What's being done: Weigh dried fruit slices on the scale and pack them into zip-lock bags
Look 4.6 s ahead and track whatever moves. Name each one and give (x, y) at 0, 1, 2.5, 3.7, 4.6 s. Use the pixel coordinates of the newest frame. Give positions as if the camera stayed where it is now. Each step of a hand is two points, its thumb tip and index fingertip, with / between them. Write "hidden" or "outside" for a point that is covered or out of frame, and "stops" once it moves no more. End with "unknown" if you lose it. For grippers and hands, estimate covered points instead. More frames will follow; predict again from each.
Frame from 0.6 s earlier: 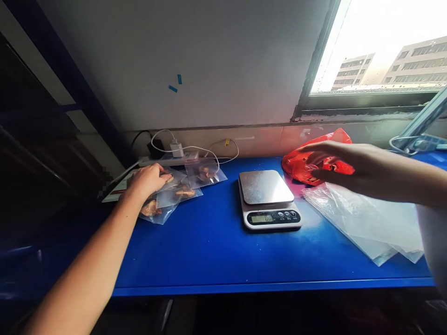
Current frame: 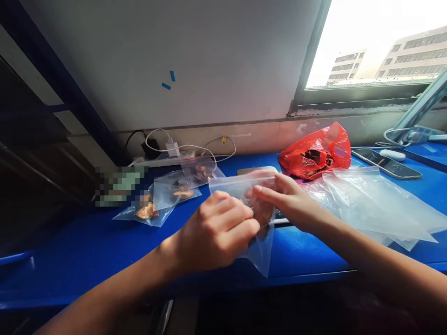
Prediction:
clear zip-lock bag: (251, 219) (249, 247) (232, 265) (252, 156) (361, 142)
left hand: (252, 229)/(252, 234) (235, 205)/(237, 200) (232, 207)/(233, 212) (209, 178)/(208, 176) (225, 197)/(234, 188)
right hand: (253, 184)/(247, 182) (247, 202)/(243, 204) (247, 218)/(250, 222) (286, 165)/(280, 162) (370, 137)/(374, 144)

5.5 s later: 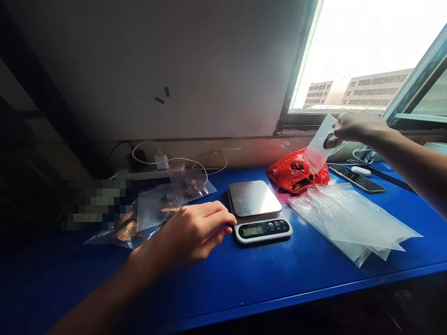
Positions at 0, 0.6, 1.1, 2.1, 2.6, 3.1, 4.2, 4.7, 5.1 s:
clear zip-lock bag: (321, 146) (320, 140) (292, 122) (215, 267) (223, 289) (244, 251) (268, 297) (243, 277) (229, 239)
left hand: (226, 228)/(235, 228) (224, 226)/(232, 227) (231, 217)/(229, 191) (215, 208)/(217, 214) (224, 225)/(229, 231) (215, 207)/(212, 214) (235, 226)/(235, 235) (221, 211)/(221, 217) (198, 190)/(198, 194)
right hand: (327, 143)/(340, 136) (332, 126)/(326, 121) (340, 120)/(325, 113) (274, 181)/(264, 188) (248, 232)/(246, 235) (257, 199)/(259, 204) (242, 233)/(242, 234) (245, 223)/(248, 223) (261, 196)/(263, 199)

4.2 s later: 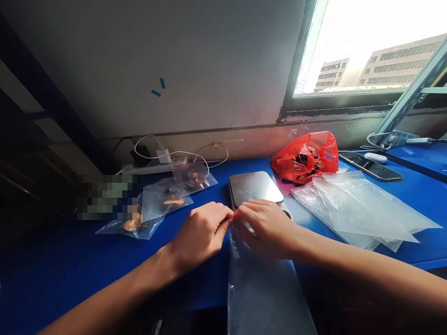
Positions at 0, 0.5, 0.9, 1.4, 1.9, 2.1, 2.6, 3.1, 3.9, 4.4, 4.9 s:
clear zip-lock bag: (265, 284) (240, 265) (226, 229) (260, 200) (368, 208) (337, 208) (339, 205) (352, 211) (352, 218) stops
zip-lock bag with pink seal: (193, 177) (193, 177) (193, 177) (193, 177) (193, 177) (193, 177) (193, 177) (193, 177) (193, 177) (195, 178) (179, 170)
red plastic bag of dried fruit: (306, 157) (306, 157) (306, 157) (306, 157) (306, 157) (306, 157) (306, 157) (306, 157) (301, 157) (295, 159) (295, 159)
stack of empty zip-lock bags: (361, 209) (361, 209) (361, 209) (361, 209) (361, 209) (361, 209) (361, 209) (346, 218) (346, 222) stops
left hand: (231, 217)/(233, 226) (217, 203)/(219, 208) (193, 183)/(195, 186) (211, 193)/(213, 184) (224, 213)/(227, 194) (227, 215)/(224, 187) (307, 276)/(307, 237) (345, 270)/(341, 234) (208, 169)/(208, 159) (192, 181)/(178, 174) (172, 165)/(159, 144)
right hand: (240, 224)/(240, 224) (243, 214)/(246, 214) (259, 187)/(262, 190) (275, 176)/(273, 180) (359, 188)/(361, 190) (339, 183)/(341, 185) (355, 180)/(355, 178) (386, 211)/(372, 205) (306, 157)/(305, 157) (339, 148)/(338, 145) unknown

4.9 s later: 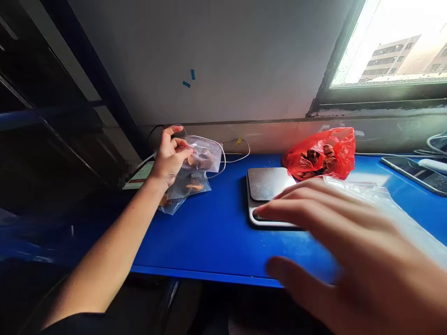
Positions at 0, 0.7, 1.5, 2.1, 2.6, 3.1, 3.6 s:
zip-lock bag with pink seal: (201, 155) (223, 204) (236, 222) (230, 236) (234, 230) (235, 231) (236, 224)
left hand: (195, 150)/(186, 130) (214, 188)/(220, 178) (247, 215)/(253, 211) (249, 212)/(245, 221) (248, 209)/(249, 216) (252, 217)/(254, 223) (239, 211)/(252, 216)

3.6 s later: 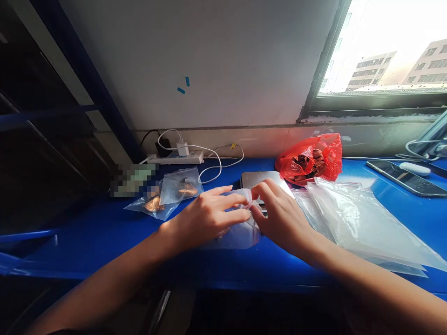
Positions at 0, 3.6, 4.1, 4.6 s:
zip-lock bag with pink seal: (229, 228) hidden hidden (322, 138)
red plastic bag of dried fruit: (310, 159) (308, 165) (304, 166) (302, 162)
left hand: (233, 215)/(245, 220) (302, 159)/(307, 145) (299, 155)/(299, 151) (291, 148)/(290, 148)

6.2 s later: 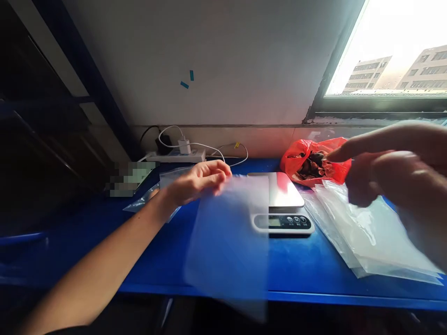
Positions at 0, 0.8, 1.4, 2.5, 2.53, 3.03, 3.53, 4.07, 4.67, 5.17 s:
zip-lock bag with pink seal: (230, 242) (257, 257) (264, 242) (273, 286) (274, 286) (261, 258) (252, 222) (271, 207) (335, 219) (335, 219)
zip-lock bag of dried fruit: (173, 178) (173, 178) (173, 178) (173, 178) (173, 178) (173, 178) hidden hidden (188, 187) (192, 198)
left hand: (231, 179)/(227, 179) (245, 199)/(245, 196) (233, 190)/(228, 196) (253, 217)/(249, 221) (253, 217)/(249, 222) (241, 210)/(237, 216) (214, 192)/(214, 204) (210, 177)/(215, 182) (185, 177)/(182, 173) (184, 180)/(180, 177)
right hand: (324, 184)/(314, 183) (280, 206)/(287, 227) (289, 199)/(286, 217) (261, 218)/(260, 223) (260, 219)/(259, 224) (270, 205)/(271, 211) (295, 184)/(294, 187) (305, 202)/(300, 188) unknown

